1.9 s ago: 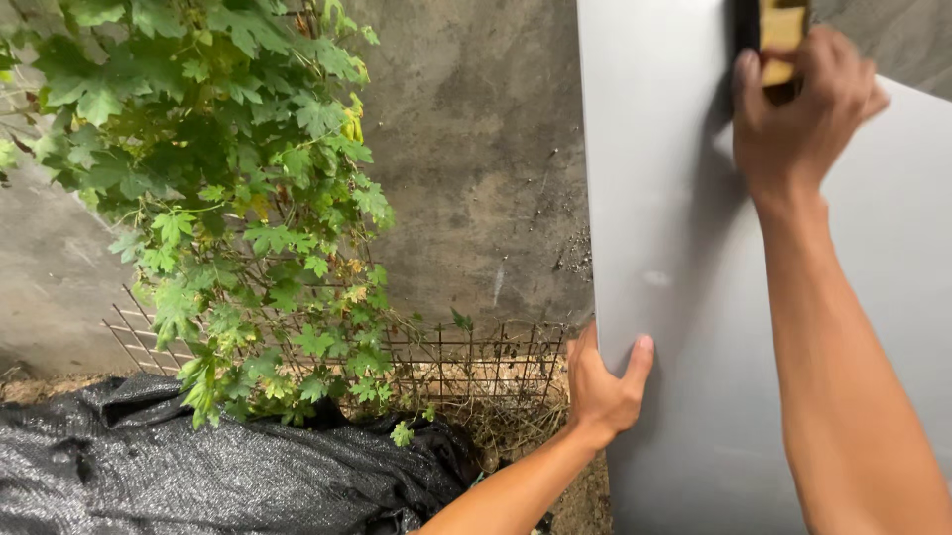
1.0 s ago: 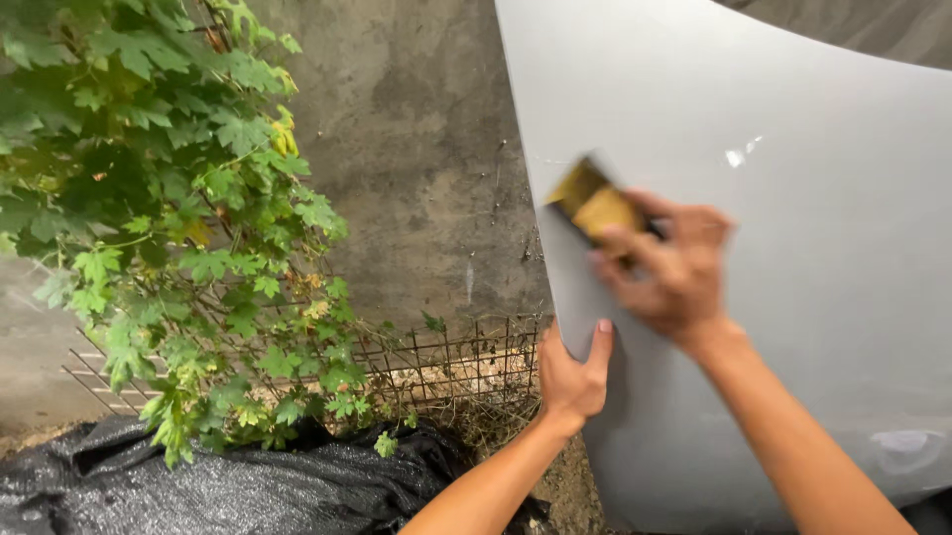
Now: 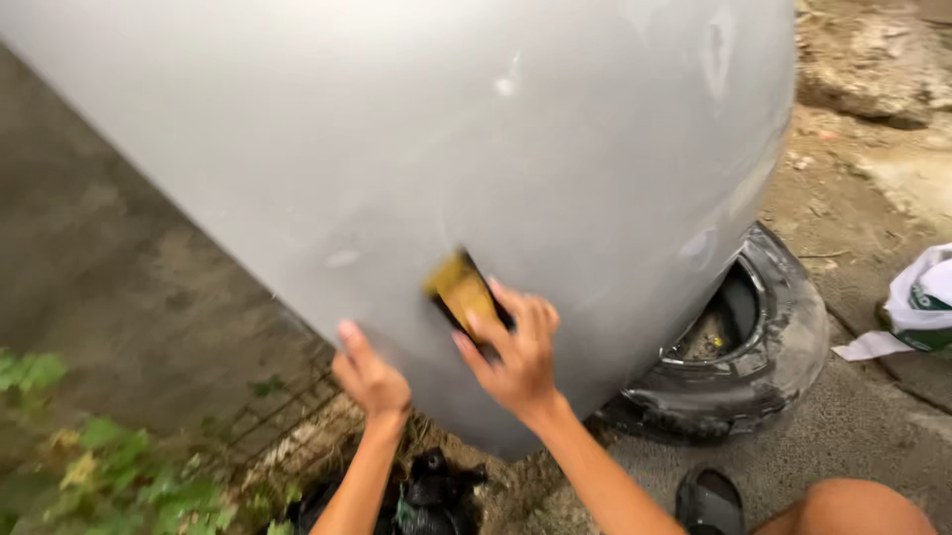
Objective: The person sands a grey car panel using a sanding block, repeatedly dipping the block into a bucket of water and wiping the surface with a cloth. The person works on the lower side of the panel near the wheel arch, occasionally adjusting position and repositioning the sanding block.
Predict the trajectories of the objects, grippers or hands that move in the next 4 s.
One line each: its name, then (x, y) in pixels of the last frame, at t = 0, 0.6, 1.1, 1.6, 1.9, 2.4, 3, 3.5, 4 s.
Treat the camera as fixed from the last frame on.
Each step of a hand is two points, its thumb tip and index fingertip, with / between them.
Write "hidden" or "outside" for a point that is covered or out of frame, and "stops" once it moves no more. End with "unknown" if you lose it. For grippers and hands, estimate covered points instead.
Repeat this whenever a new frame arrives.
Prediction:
yellow sanding block wrapped in black sandpaper: (467, 299) (563, 333) (555, 365) (505, 389) (557, 311) (587, 318) (509, 360) (451, 474) (450, 486)
left hand: (347, 326)/(384, 354) (335, 328)/(365, 362) (320, 334)/(343, 370) (317, 335)/(335, 370) (320, 330)/(344, 362) (342, 318)/(364, 360) (419, 368)/(399, 418) (439, 488)/(444, 478) (450, 493)/(462, 480)
right hand: (469, 330)/(485, 314) (548, 348)/(566, 343) (535, 384)/(558, 378) (491, 407)/(516, 400) (533, 347)/(546, 350) (550, 347)/(566, 347) (494, 393)/(512, 391) (479, 481)/(463, 472) outside

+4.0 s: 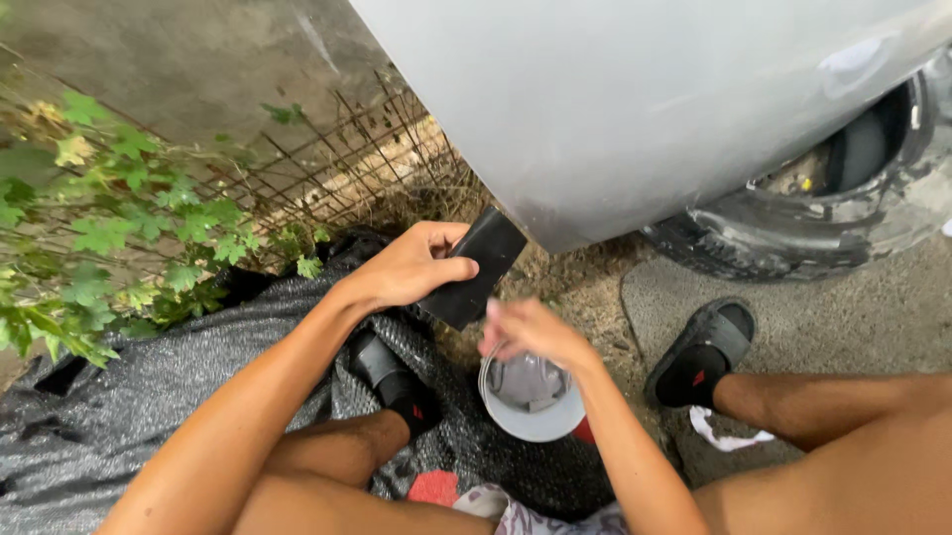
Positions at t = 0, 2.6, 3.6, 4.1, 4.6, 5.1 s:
yellow sanding block wrapped in black sandpaper: (476, 265) (328, 32) (279, 11) (235, 30) (265, 21) (269, 21)
grey wiping cloth: (527, 380) outside outside (638, 178) (729, 183) (627, 201)
left hand: (475, 271)/(490, 262) (338, 32)/(352, 21) (310, 35)/(290, 5) (276, 61)/(239, 61) (299, 55)/(263, 50) (300, 39)/(269, 37)
right hand: (490, 316)/(489, 337) outside (571, 15)/outside (608, 195)/(649, 166) (741, 164)/(761, 166) (606, 227)/(631, 195)

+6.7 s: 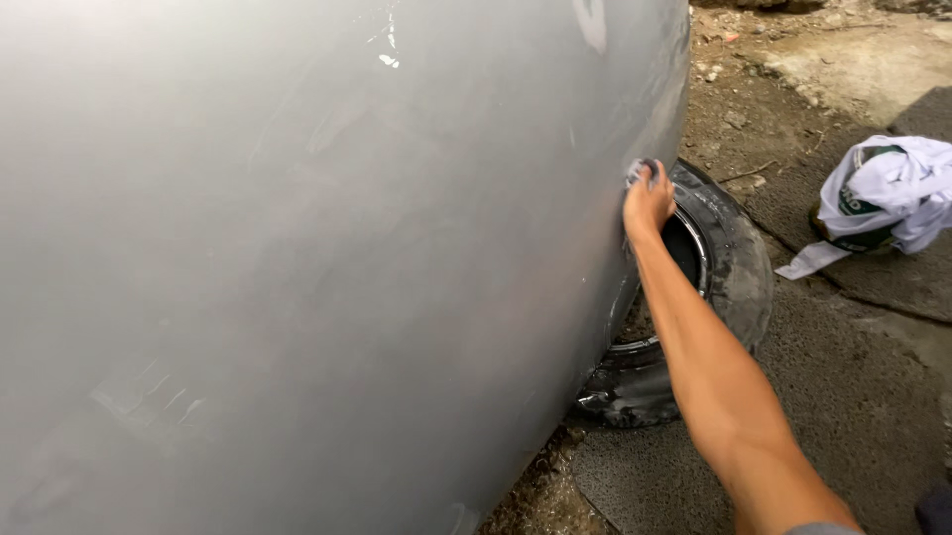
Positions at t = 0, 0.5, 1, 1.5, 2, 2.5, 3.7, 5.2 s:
yellow sanding block wrapped in black sandpaper: hidden hidden hidden hidden (103, 516) outside outside outside
grey wiping cloth: (640, 175) (434, 189) (649, 243) (525, 511) outside (535, 511) stops
small white bucket: outside outside outside outside outside outside (540, 509) (535, 510)
right hand: (633, 145)/(645, 144) (414, 202)/(424, 177) (654, 220)/(658, 212) (524, 470)/(523, 459) outside outside outside outside

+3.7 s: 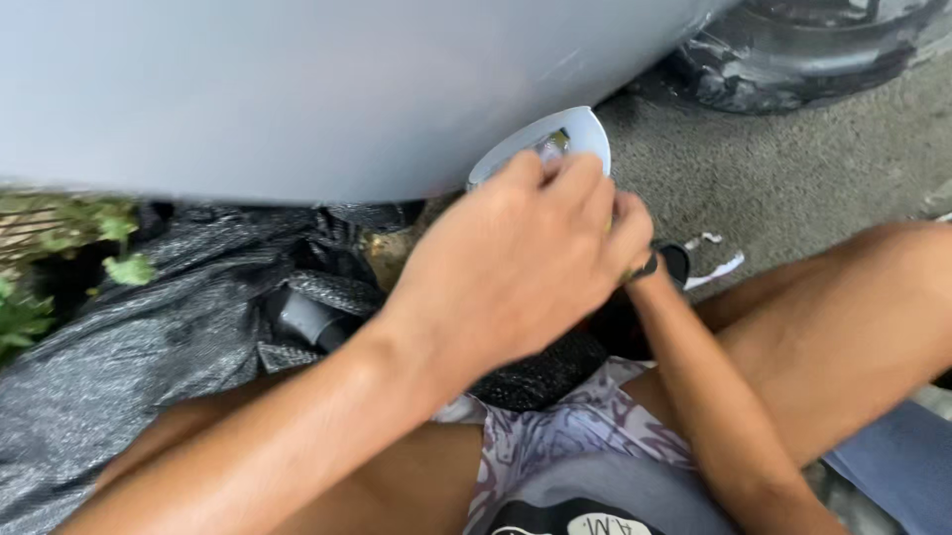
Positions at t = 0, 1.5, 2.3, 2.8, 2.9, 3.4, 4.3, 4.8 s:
yellow sanding block wrapped in black sandpaper: (643, 265) outside hidden hidden hidden hidden outside outside
small black mesh sheet: (535, 379) (553, 386) (604, 411) (826, 272) (841, 243) outside stops
blue-labelled paint can: hidden (546, 351) (556, 313) (742, 202) (771, 180) hidden hidden hidden
left hand: (583, 266)/(601, 205) outside outside outside/(515, 518) (596, 514)/(540, 473) (704, 384)/(637, 336) outside outside
right hand: (563, 255)/(564, 248) (548, 437)/(538, 385) (570, 399)/(555, 351) (764, 275)/(765, 235) (790, 250)/(803, 203) (936, 296)/(924, 224) unknown

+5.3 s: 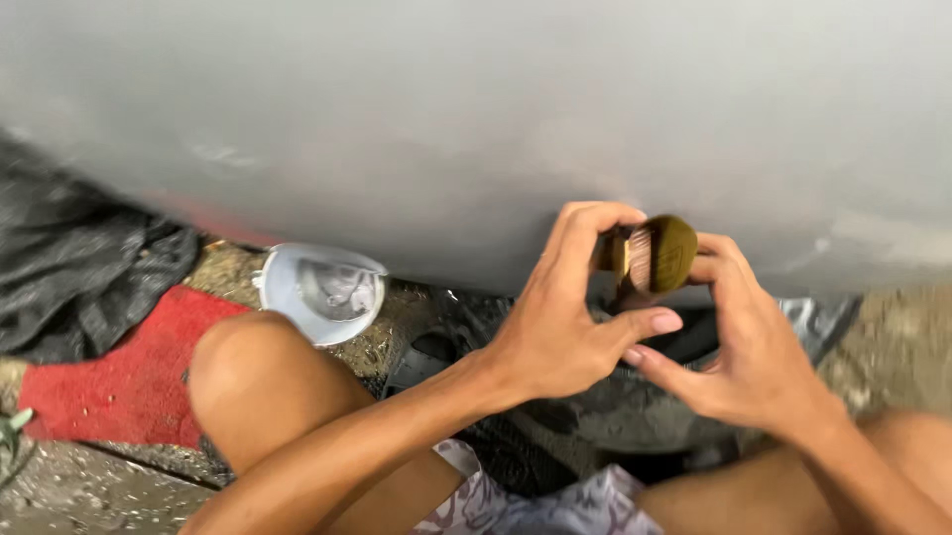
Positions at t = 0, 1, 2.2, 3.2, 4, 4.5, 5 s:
yellow sanding block wrapped in black sandpaper: (649, 257) (574, 140) (768, 44) (632, 55) (639, 116) outside outside
grey wiping cloth: (339, 287) (339, 287) (339, 287) (322, 285) (304, 317) stops
left hand: (665, 320)/(633, 221) (565, 187)/(558, 139) (229, 275)/(228, 277) (340, 311)/(344, 296) outside outside outside
right hand: (643, 346)/(669, 265) (608, 222)/(635, 116) (676, 131)/(719, 118) (586, 126)/(632, 108) (597, 144)/(636, 121) outside outside

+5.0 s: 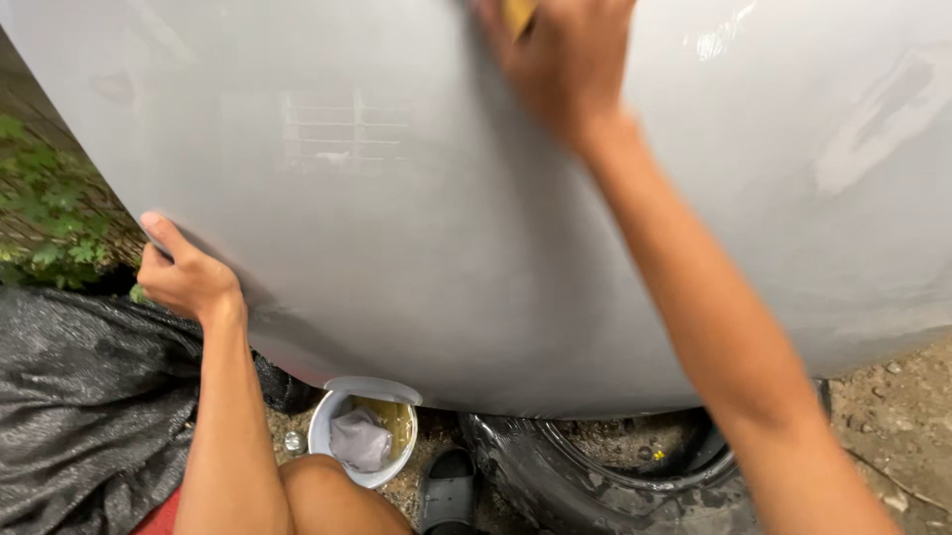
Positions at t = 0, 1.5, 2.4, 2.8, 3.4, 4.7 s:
yellow sanding block wrapped in black sandpaper: (516, 18) (644, 236) (666, 202) (622, 232) (629, 226) (558, 254)
left hand: (141, 209)/(197, 236) (541, 221)/(553, 218) (478, 258)/(444, 174) (486, 263)/(457, 171) (488, 257)/(457, 164) (481, 266)/(451, 175)
right hand: (489, 9)/(520, 2) (625, 264)/(657, 236) (637, 225)/(671, 201) (603, 254)/(629, 232) (597, 243)/(636, 220) (545, 277)/(574, 256)

